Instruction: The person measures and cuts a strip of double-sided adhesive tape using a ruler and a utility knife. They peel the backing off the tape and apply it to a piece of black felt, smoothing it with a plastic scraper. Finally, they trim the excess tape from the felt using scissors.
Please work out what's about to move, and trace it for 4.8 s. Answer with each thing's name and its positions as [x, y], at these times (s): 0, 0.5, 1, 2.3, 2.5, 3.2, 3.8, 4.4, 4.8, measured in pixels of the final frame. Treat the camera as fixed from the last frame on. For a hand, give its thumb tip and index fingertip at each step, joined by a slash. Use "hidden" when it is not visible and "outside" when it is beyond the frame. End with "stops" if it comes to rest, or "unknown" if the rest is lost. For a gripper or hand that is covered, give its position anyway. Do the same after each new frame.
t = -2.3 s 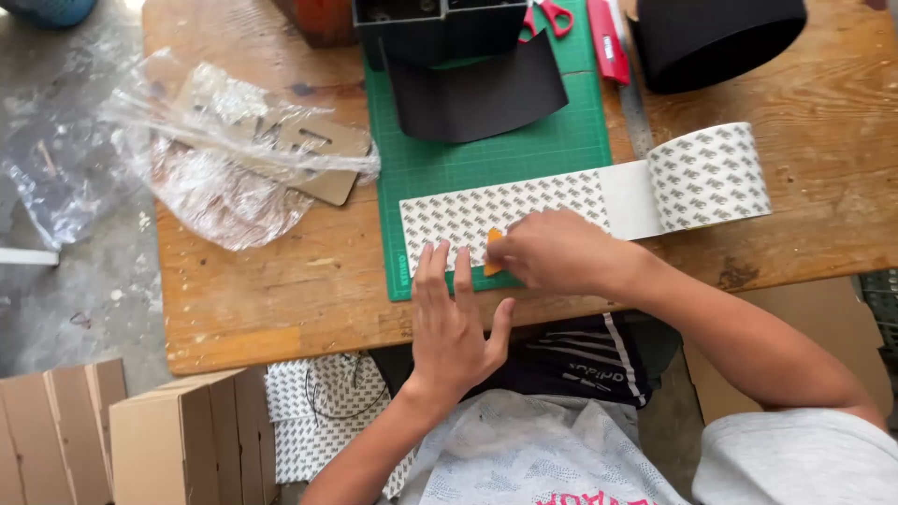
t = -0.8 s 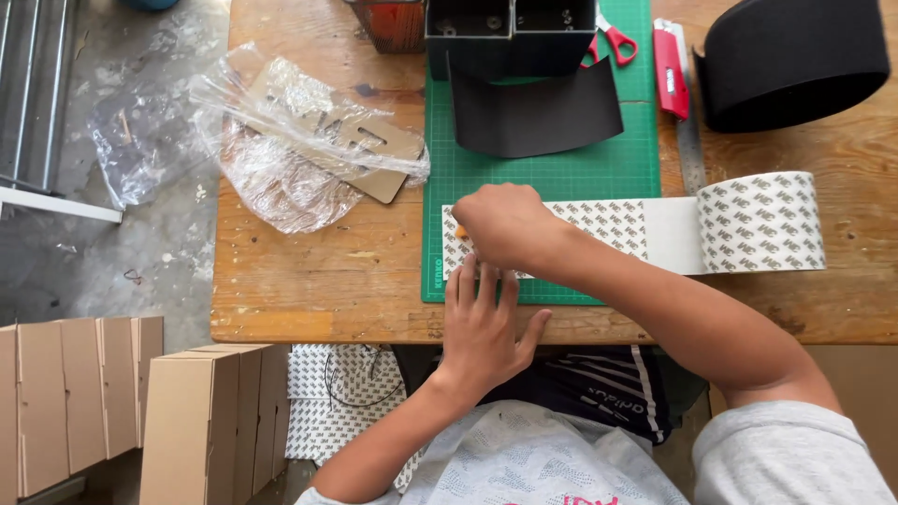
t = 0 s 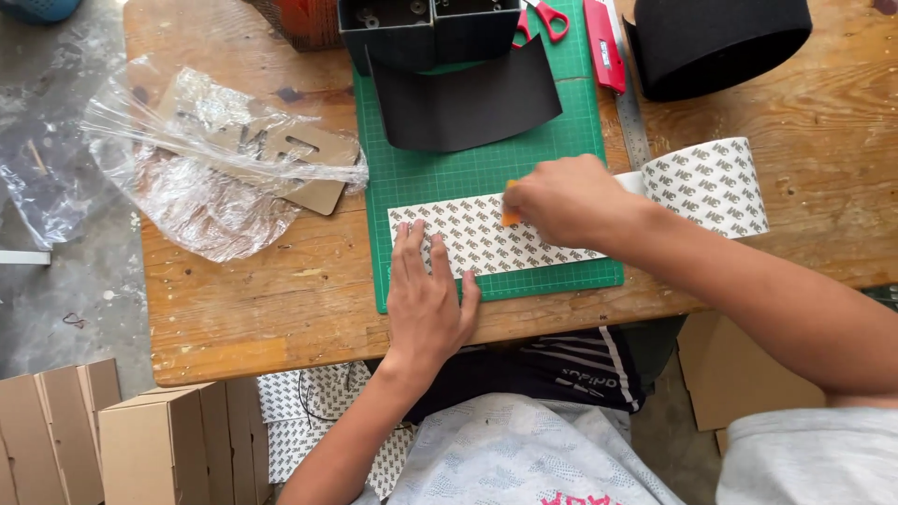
orange plastic scraper: [511, 206] [535, 238] [593, 253] [474, 179] stops
roll of 3M double-sided tape: [706, 187] [706, 187] [706, 187] [735, 201] [742, 198] [777, 165] [758, 176] stops
steel ruler: [630, 112] [630, 112] [630, 112] [630, 112] [630, 112] [630, 112] [630, 112] [620, 96] [616, 65]
left hand: [467, 274]/[437, 239] [461, 273]/[439, 240] [460, 274]/[438, 242] [563, 224]/[577, 220] [561, 225]/[571, 225] [569, 230]/[571, 227] [565, 236]/[570, 230] stops
right hand: [526, 215]/[523, 218] [558, 252]/[550, 256] [620, 284]/[608, 273] [699, 216]/[778, 192] [722, 209]/[780, 199] [726, 185]/[821, 151] [611, 156]/[608, 120] [622, 138]/[648, 118] [618, 117]/[637, 103]

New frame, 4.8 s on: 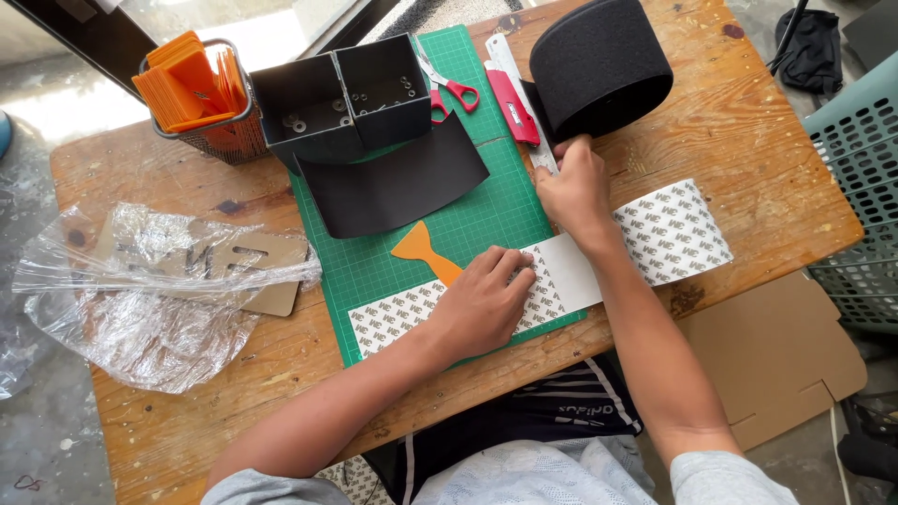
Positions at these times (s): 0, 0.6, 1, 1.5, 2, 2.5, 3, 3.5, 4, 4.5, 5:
roll of 3M double-sided tape: [673, 233] [673, 233] [673, 233] [663, 232] [671, 230] [640, 242] stops
steel ruler: [532, 126] [538, 66] [735, 114] [682, 159] [694, 159] [571, 314] [565, 338] [578, 334] stops
left hand: [522, 292]/[527, 284] [524, 292]/[528, 284] [524, 287]/[529, 279] [529, 289]/[532, 279] [530, 290]/[535, 276] [528, 290]/[526, 279] [531, 292]/[541, 271] [523, 296]/[542, 269] stops
right hand: [545, 169]/[559, 154] [553, 129]/[559, 129] [683, 191]/[770, 209] [640, 269]/[715, 249] [654, 261]/[735, 256] [603, 377]/[595, 345] [572, 382]/[578, 348] [574, 348]/[587, 316] [565, 342]/[569, 316] stops

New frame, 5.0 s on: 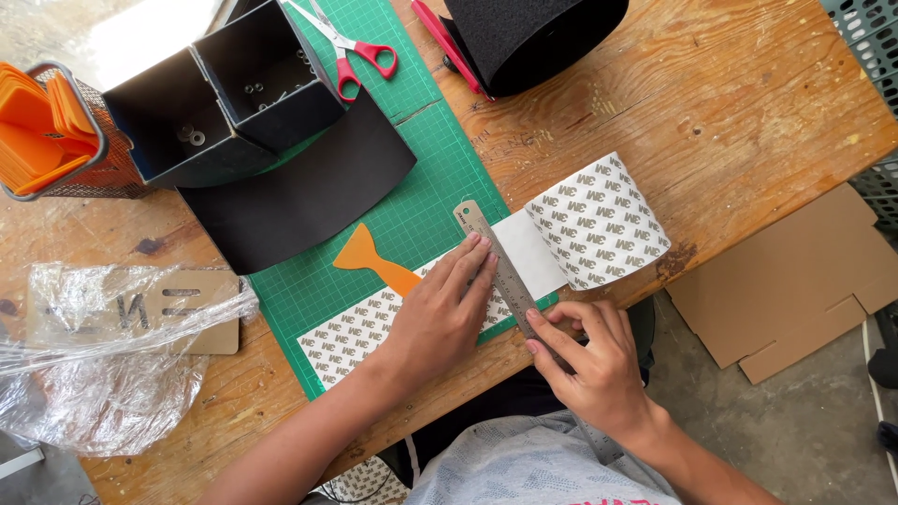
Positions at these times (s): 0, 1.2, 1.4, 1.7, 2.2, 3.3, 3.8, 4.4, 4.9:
red utility knife: [448, 46] [448, 46] [448, 46] [448, 46] [448, 46] [448, 46] outside [490, 94] [552, 300]
right hand: [531, 337]/[528, 313] [535, 353]/[536, 322] [536, 353]/[535, 321] [534, 353]/[536, 320] [535, 353]/[536, 321] [515, 313]/[535, 299] [433, 37]/[441, 11] [474, 27]/[487, 118] [553, 341]/[550, 299]

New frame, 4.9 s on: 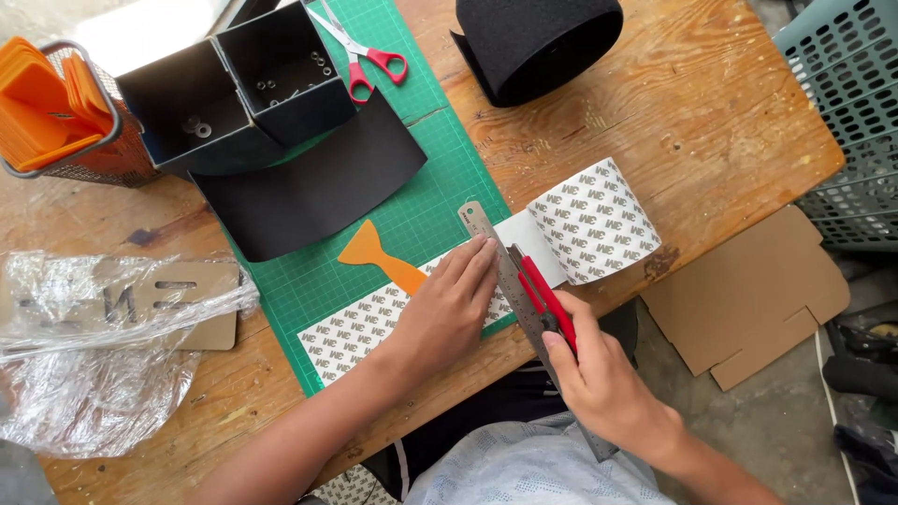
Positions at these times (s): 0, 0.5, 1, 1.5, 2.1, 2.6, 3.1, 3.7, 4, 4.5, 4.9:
red utility knife: [546, 299] [531, 279] [521, 270] [521, 273] [567, 314] [533, 278] [507, 260] [511, 271] [545, 326] [562, 320] [469, 228]
right hand: [549, 336]/[545, 297] [527, 307]/[540, 279] [525, 305]/[531, 260] [527, 310]/[532, 270] [563, 340]/[572, 316] [532, 315]/[538, 269] [516, 299]/[513, 242] [524, 320]/[520, 264] [556, 378]/[552, 317] [566, 362]/[564, 295] [491, 275]/[483, 207]

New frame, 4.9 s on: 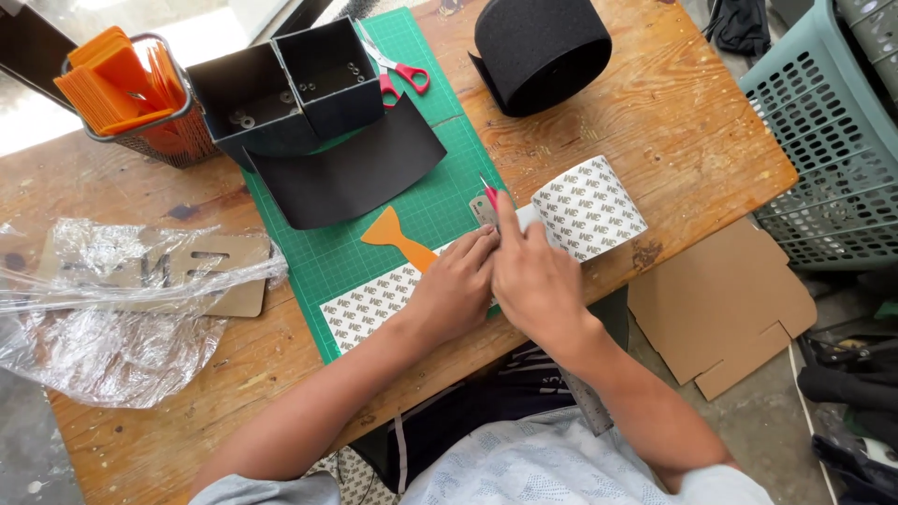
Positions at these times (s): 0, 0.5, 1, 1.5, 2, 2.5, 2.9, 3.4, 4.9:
roll of 3M double-sided tape: [589, 208] [589, 208] [589, 208] [570, 213] [652, 111] outside outside outside outside
steel ruler: [582, 393] [582, 393] [582, 393] [582, 393] [582, 393] [582, 393] [582, 393] [537, 304] [517, 153]
red utility knife: [492, 199] [447, 94] [475, 109] stops
left hand: [492, 273]/[504, 248] [488, 268]/[501, 252] [492, 267]/[502, 249] [487, 269]/[507, 239] [487, 267]/[505, 238] [486, 267]/[503, 240] [486, 269]/[503, 238] [491, 270]/[507, 239] [455, 293]/[453, 274]
right hand: [507, 247]/[502, 189] [458, 140]/[459, 91] [491, 179]/[506, 145] [566, 228]/[606, 182] [629, 118]/[702, 89] outside outside [538, 356]/[546, 296] [496, 258]/[486, 238]

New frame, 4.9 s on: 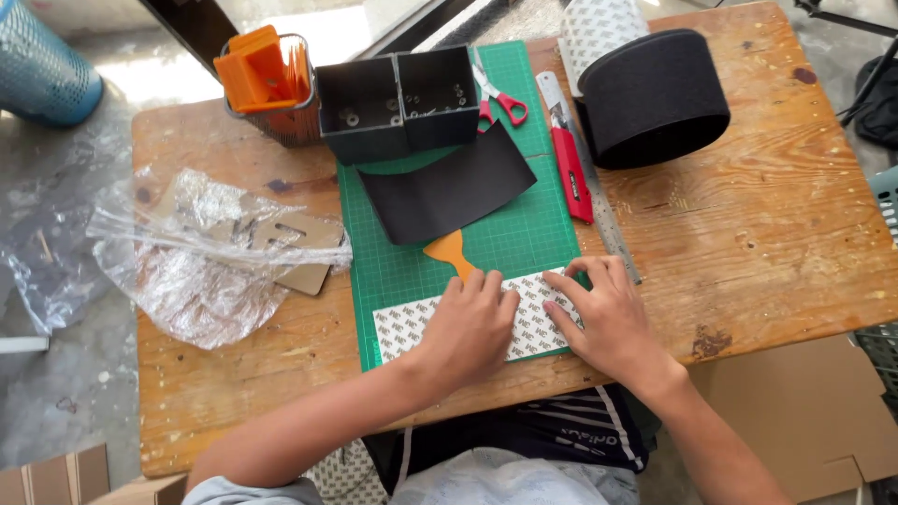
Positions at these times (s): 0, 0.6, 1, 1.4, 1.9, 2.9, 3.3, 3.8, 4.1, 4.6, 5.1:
orange plastic scraper: [457, 257] [440, 236] [421, 233] [419, 235] [437, 249] [544, 166] [535, 161] stops
strip of 3M double-sided tape: [477, 321] [470, 336] [470, 336] [470, 336] [470, 336] [487, 345] [480, 324] [452, 237] [444, 258] stops
left hand: [501, 324]/[504, 305] [462, 299]/[456, 249] [484, 343]/[467, 296] [473, 339]/[463, 300] [440, 295]/[426, 243] [518, 340]/[506, 280] [518, 336]/[501, 288] [492, 246]/[484, 198] [522, 256]/[507, 210] [513, 262]/[504, 216] [517, 263]/[508, 217]
right hand: [550, 301]/[546, 279] [471, 280]/[473, 253] [455, 274]/[433, 241] [449, 270]/[434, 240] [457, 277]/[467, 266] [552, 190]/[571, 178] [573, 234]/[583, 237] [545, 228]/[540, 232] [539, 246]/[531, 253] [529, 277]/[531, 283] [528, 279]/[531, 285]

